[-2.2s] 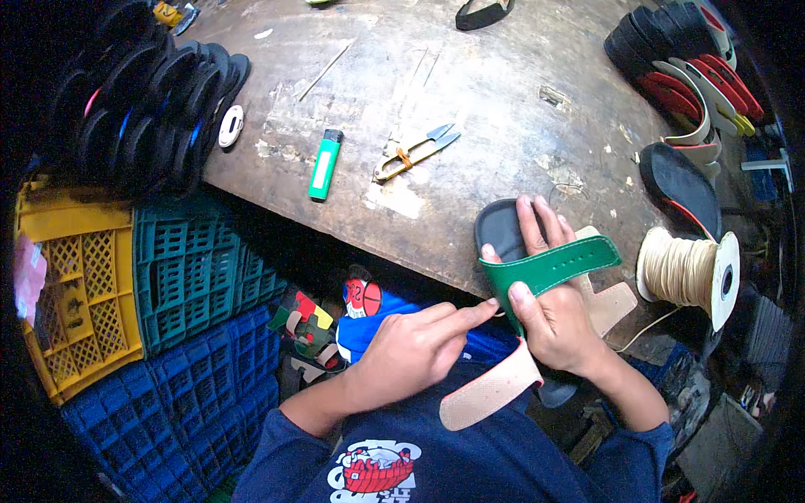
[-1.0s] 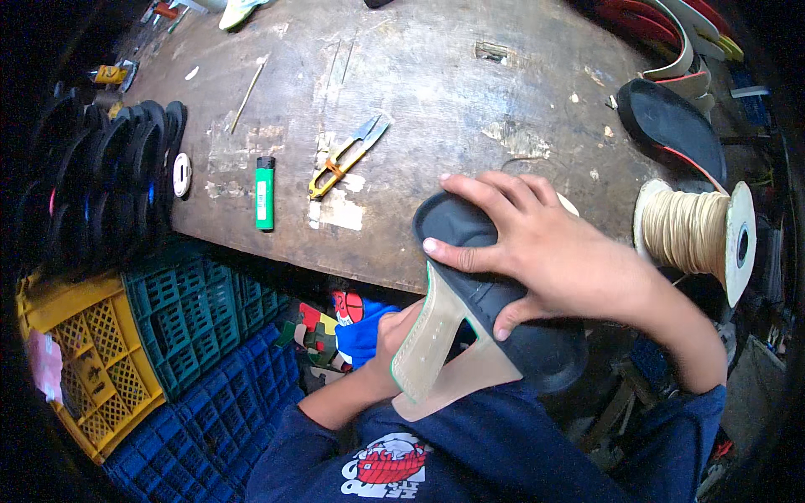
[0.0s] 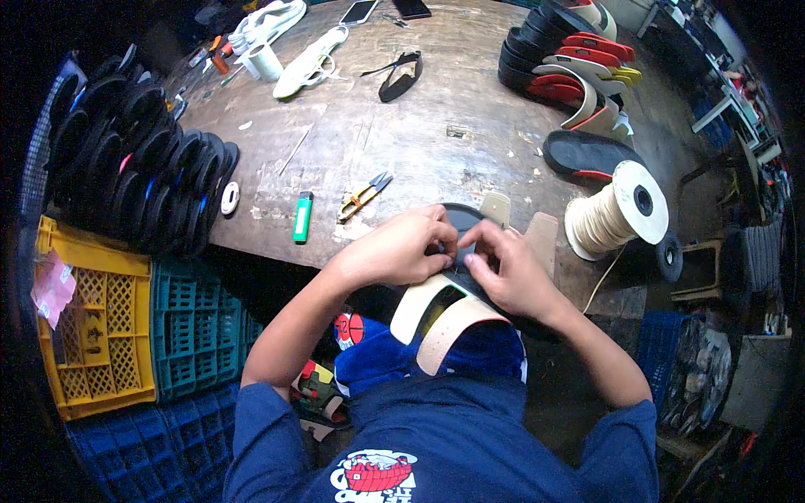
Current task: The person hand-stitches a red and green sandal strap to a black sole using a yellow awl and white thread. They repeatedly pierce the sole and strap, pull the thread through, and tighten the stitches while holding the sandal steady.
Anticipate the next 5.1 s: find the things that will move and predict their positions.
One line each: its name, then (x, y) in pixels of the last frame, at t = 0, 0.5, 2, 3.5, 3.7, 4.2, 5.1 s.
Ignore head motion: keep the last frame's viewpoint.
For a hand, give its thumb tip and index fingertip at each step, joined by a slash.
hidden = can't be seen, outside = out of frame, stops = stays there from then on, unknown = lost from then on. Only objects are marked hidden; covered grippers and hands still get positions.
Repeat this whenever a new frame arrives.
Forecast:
black sandal with red and green straps: (472, 279) (471, 272) (468, 279) (500, 261) (499, 260) (508, 261) (499, 291)
yellow-handled awl: (440, 314) (440, 314) hidden (441, 253) (440, 250) (437, 321) (432, 298)
white stitching thread: hidden hidden hidden (474, 266) (473, 262) (479, 291) (469, 289)
left hand: (450, 264)/(444, 252) (417, 280)/(413, 271) (430, 363)/(442, 361) (467, 250)/(462, 250) (464, 248)/(457, 249) (465, 322)/(464, 318) (468, 297)/(453, 284)
right hand: (470, 262)/(464, 251) (472, 277)/(457, 271) (457, 276)/(462, 268) (488, 246)/(478, 237) (488, 247)/(479, 236) (504, 273)/(498, 261) (481, 282)/(485, 288)

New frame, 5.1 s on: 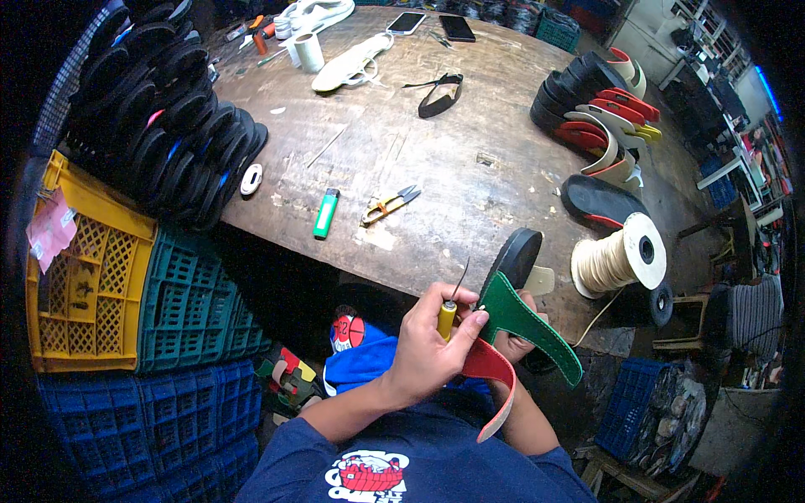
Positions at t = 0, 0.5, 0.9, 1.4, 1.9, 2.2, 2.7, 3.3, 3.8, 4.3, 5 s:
black sandal with red and green straps: (506, 314) (503, 290) (508, 286) (519, 285) (525, 285) (526, 283) (519, 288) (481, 305) (470, 299) (461, 291) (519, 290)
yellow-handled awl: (448, 312) (421, 330) (450, 307) (465, 259) (477, 261) (474, 260) (475, 268) (427, 296) (392, 315) (367, 328) hidden
white stitching thread: (482, 308) (461, 312) (480, 295) hidden hidden hidden (503, 280) (455, 293) hidden hidden (501, 309)
left hand: (480, 315)/(468, 301) (448, 331)/(449, 305) (476, 312)/(468, 297) (497, 264)/(489, 263) (505, 261)/(496, 260) (506, 262)/(493, 260) (503, 275)/(497, 269) (449, 289)/(447, 286) (446, 329)/(437, 314) (377, 330)/(370, 302) (458, 330)/(487, 295)
right hand: (488, 304)/(491, 310) (493, 285)/(493, 263) (494, 283)/(496, 269) (521, 279)/(511, 269) (496, 252)/(494, 245) (498, 221)/(495, 223) (484, 225)/(479, 238) (463, 228)/(458, 235) (448, 230)/(450, 225) (427, 310)/(421, 236) (517, 258)/(478, 229)

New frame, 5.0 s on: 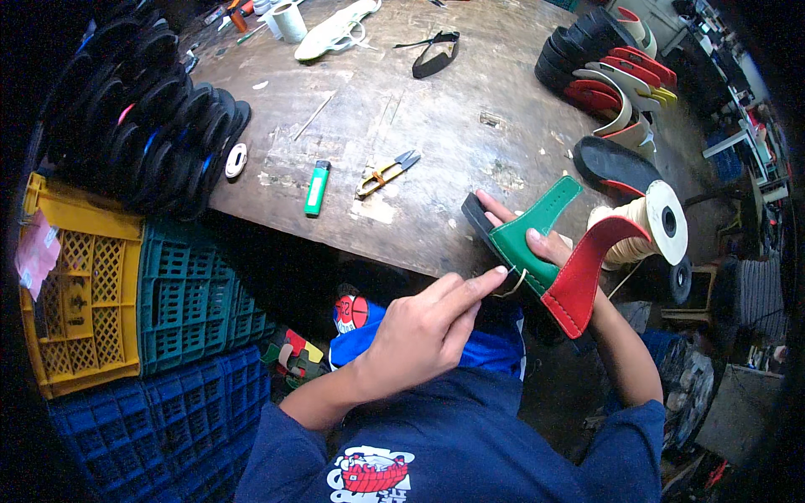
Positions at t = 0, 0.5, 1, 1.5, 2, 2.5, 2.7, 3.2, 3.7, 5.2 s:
black sandal with red and green straps: (535, 264) (538, 271) (500, 284) (488, 285) (486, 288) (491, 287) (497, 286) (494, 282) (488, 279) (487, 284)
yellow-handled awl: hidden hidden hidden hidden hidden hidden hidden (435, 327) hidden (413, 356)
left hand: (468, 310)/(500, 271) (468, 303)/(508, 268) (446, 325)/(473, 284) (438, 323)/(460, 288) (430, 320)/(448, 302) (443, 326)/(442, 305) (415, 294)/(423, 278) (482, 258)/(476, 231) (454, 259)/(452, 249) (408, 345)/(423, 373)
right hand: (533, 229)/(486, 196) (538, 232)/(490, 198) (498, 265)/(459, 239) (477, 270)/(449, 248) (494, 321)/(445, 243) (494, 299)/(451, 252) (490, 271)/(478, 255) (500, 240)/(499, 227) (490, 278)/(475, 267) (480, 268)/(479, 261)

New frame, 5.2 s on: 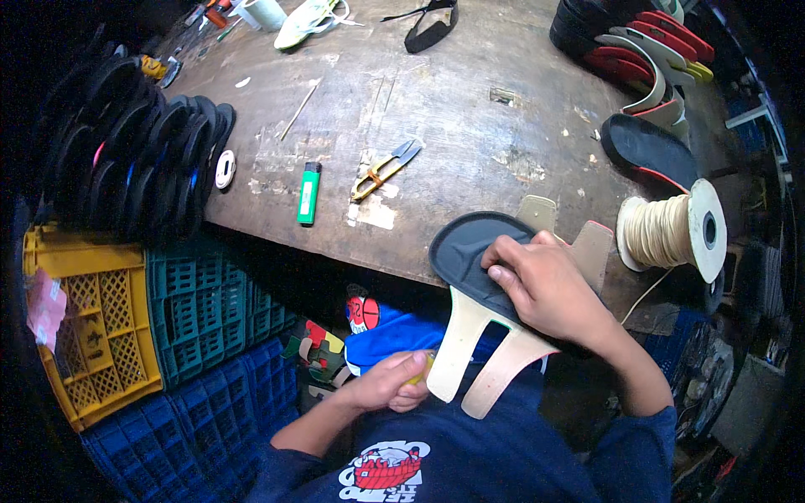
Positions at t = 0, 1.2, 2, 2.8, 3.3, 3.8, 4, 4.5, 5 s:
black sandal with red and green straps: (503, 292) (496, 275) (540, 278) (550, 294) (553, 284) (551, 284) (554, 281) (544, 294) (538, 319)
yellow-handled awl: (424, 367) (429, 275) (485, 262) (487, 280) (488, 264) (493, 255) (495, 263) (482, 288) (455, 346)
left hand: (420, 353)/(436, 380) (464, 271)/(456, 246) (534, 292)/(499, 241) (522, 276)/(508, 274) (524, 266)/(511, 268) (524, 263)/(511, 263) (534, 272)/(514, 257) (521, 296)/(502, 279) (494, 347)/(489, 343)
right hand: (495, 274)/(494, 264) (520, 260)/(502, 258) (537, 276)/(527, 235) (558, 248)/(520, 262) (532, 264)/(522, 245) (541, 282)/(540, 248) (536, 270)/(531, 239) (555, 246)/(517, 266) (545, 316)/(539, 252)

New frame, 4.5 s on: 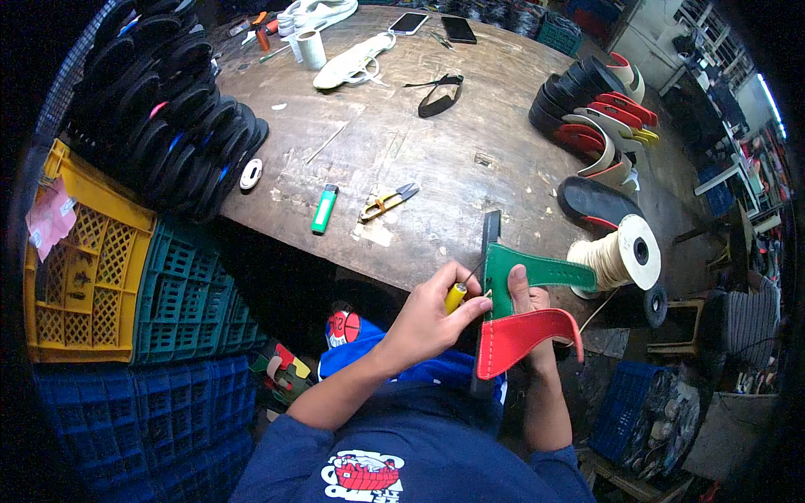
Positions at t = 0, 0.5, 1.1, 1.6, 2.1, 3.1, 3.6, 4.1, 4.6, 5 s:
black sandal with red and green straps: (506, 304) (503, 318) (497, 321) (496, 318) (493, 316) (498, 290) (504, 296) (510, 299) stops
yellow-handled awl: (457, 296) (436, 331) (442, 314) (438, 310) (431, 305) (437, 283) (460, 247) (465, 258) (457, 260) (460, 265)
white stitching thread: (488, 296) hidden hidden hidden hidden (475, 272) hidden hidden hidden hidden
left hand: (487, 304)/(472, 292) (466, 336)/(462, 331) (477, 317)/(465, 300) (479, 314)/(462, 304) (471, 305)/(453, 290) (463, 281)/(457, 274) (491, 250)/(483, 250) (497, 254)/(487, 254) (492, 255)/(481, 256) (495, 261)/(481, 262)
right hand: (514, 264)/(484, 287) (507, 316)/(502, 275) (496, 325)/(484, 286) (497, 323)/(484, 283) (488, 321)/(480, 281) (503, 238)/(478, 271) (501, 303)/(492, 291) (489, 265)/(491, 256) (493, 216)/(481, 228) (477, 226)/(475, 236)

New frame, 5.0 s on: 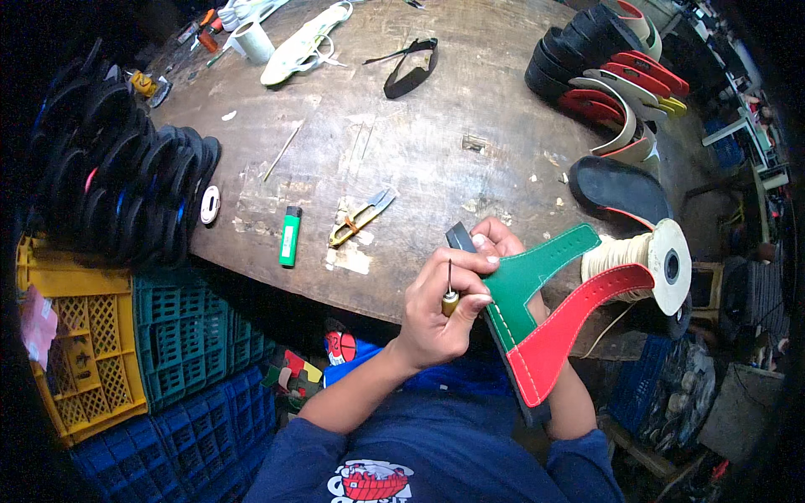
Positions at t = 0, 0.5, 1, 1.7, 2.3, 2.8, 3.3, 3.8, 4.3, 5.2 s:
black sandal with red and green straps: (518, 317) (487, 332) (464, 308) (502, 303) (514, 306) (483, 325) (474, 332) (465, 341) (461, 349) (454, 309)
yellow-handled awl: (450, 301) (404, 334) (391, 352) (401, 382) hidden hidden hidden hidden hidden hidden
white stitching thread: hidden (446, 318) (442, 343) (437, 378) (444, 374) (444, 374) (444, 374) hidden hidden hidden
left hand: (493, 294)/(477, 292) (434, 315)/(428, 316) (410, 343)/(393, 322) (419, 375)/(420, 329) (438, 353)/(473, 318) (420, 376)/(441, 338) (408, 369)/(428, 337) (408, 363)/(423, 346) (422, 371)/(422, 348) (437, 296)/(439, 279)
right hand: (472, 233)/(470, 245) (452, 241)/(451, 250) (437, 200)/(435, 187) (484, 298)/(440, 256) (503, 287)/(456, 244) (466, 321)/(427, 298) (450, 326)/(418, 300) (461, 366)/(416, 301) (460, 364)/(419, 312) (464, 292)/(462, 273)

